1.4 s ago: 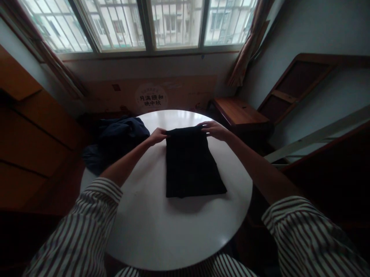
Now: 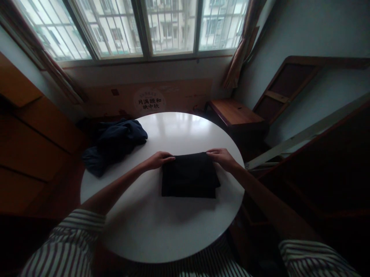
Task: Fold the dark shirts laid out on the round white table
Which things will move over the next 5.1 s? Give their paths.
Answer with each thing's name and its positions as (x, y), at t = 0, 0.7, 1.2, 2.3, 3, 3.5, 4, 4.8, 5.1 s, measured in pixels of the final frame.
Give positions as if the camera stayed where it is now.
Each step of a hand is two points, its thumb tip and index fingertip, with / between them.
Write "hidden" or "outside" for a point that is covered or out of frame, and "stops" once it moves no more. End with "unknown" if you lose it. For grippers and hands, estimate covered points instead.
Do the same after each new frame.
black shirt: (190, 175) (190, 180) (178, 125) (177, 163) (173, 167) (181, 163) (182, 163) (176, 170) (173, 168)
left hand: (175, 160)/(175, 162) (175, 173)/(175, 169) (164, 143)/(174, 136) (164, 148)/(162, 153) (162, 186)/(153, 199) (187, 183)/(190, 165) (187, 187)/(191, 167) (159, 171)/(174, 169) (171, 181)/(176, 172)
right hand: (204, 153)/(205, 154) (202, 164)/(198, 154) (208, 142)/(191, 135) (189, 148)/(191, 151) (152, 161)/(153, 158) (193, 150)/(198, 155) (197, 155)/(196, 155) (185, 170)/(191, 163) (189, 165)/(193, 168)

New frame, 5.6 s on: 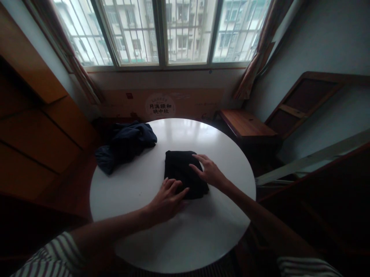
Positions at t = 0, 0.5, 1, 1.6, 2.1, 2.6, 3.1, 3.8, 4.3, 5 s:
black shirt: (185, 173) (202, 162) (228, 153) (218, 147) stops
navy button-up shirt: (134, 137) (134, 137) (134, 137) (133, 138) (163, 147) (187, 161) (178, 186) (172, 177) (171, 188) (182, 179)
left hand: (183, 201)/(189, 188) (193, 183)/(201, 174) (226, 173)/(230, 163) (143, 137)/(144, 134) (178, 176)/(185, 167) (170, 166)/(170, 151) (170, 170)/(173, 164) (164, 157)/(166, 148) (162, 163)/(167, 169) (152, 151)/(156, 149)
right hand: (191, 166)/(191, 158) (202, 166)/(199, 154) (225, 149)/(222, 142) (203, 150)/(203, 145) unknown

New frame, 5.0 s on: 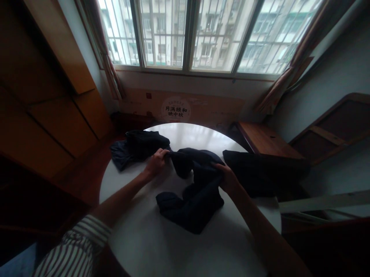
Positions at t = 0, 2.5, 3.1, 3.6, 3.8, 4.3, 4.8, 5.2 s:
navy button-up shirt: (195, 192) hidden (200, 193) (199, 194) (190, 168) (187, 161) (186, 163) (191, 170)

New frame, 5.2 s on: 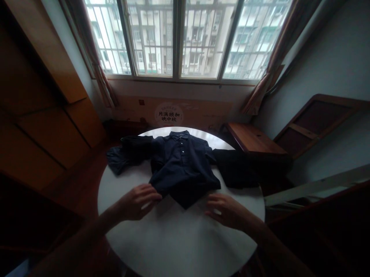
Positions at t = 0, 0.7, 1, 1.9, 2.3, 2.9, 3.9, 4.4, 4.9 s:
navy button-up shirt: (183, 168) (185, 180) (181, 201) (179, 192) (178, 192) (176, 192) (181, 186) (180, 192) (182, 195)
left hand: (154, 198)/(161, 196) (146, 185)/(152, 185) (163, 174)/(163, 180) (178, 144)/(174, 138) (161, 132)/(160, 131) unknown
right hand: (207, 210)/(206, 207) (242, 209)/(230, 204) (222, 191)/(222, 196) (187, 153)/(187, 148) (186, 153)/(186, 148) (182, 161)/(181, 156) (201, 141)/(201, 138) (230, 256)/(217, 229) (250, 241)/(229, 232)

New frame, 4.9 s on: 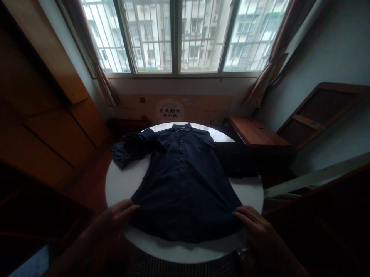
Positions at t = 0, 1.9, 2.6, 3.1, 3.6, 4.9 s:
left hand: (128, 212)/(141, 209) (191, 155)/(190, 148) unknown
right hand: (247, 224)/(228, 216) (204, 141)/(203, 132) (209, 152)/(209, 142) (221, 133)/(219, 135) (205, 135)/(210, 135) unknown

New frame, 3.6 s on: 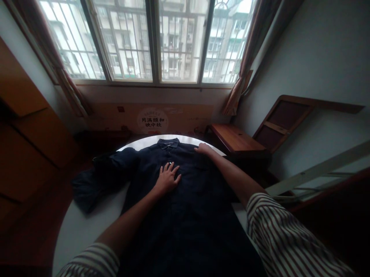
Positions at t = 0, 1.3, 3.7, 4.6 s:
navy button-up shirt: (176, 208) hidden (171, 213) hidden
left hand: (181, 175)/(179, 166) (181, 175)/(179, 166) (122, 151)/(121, 143) unknown

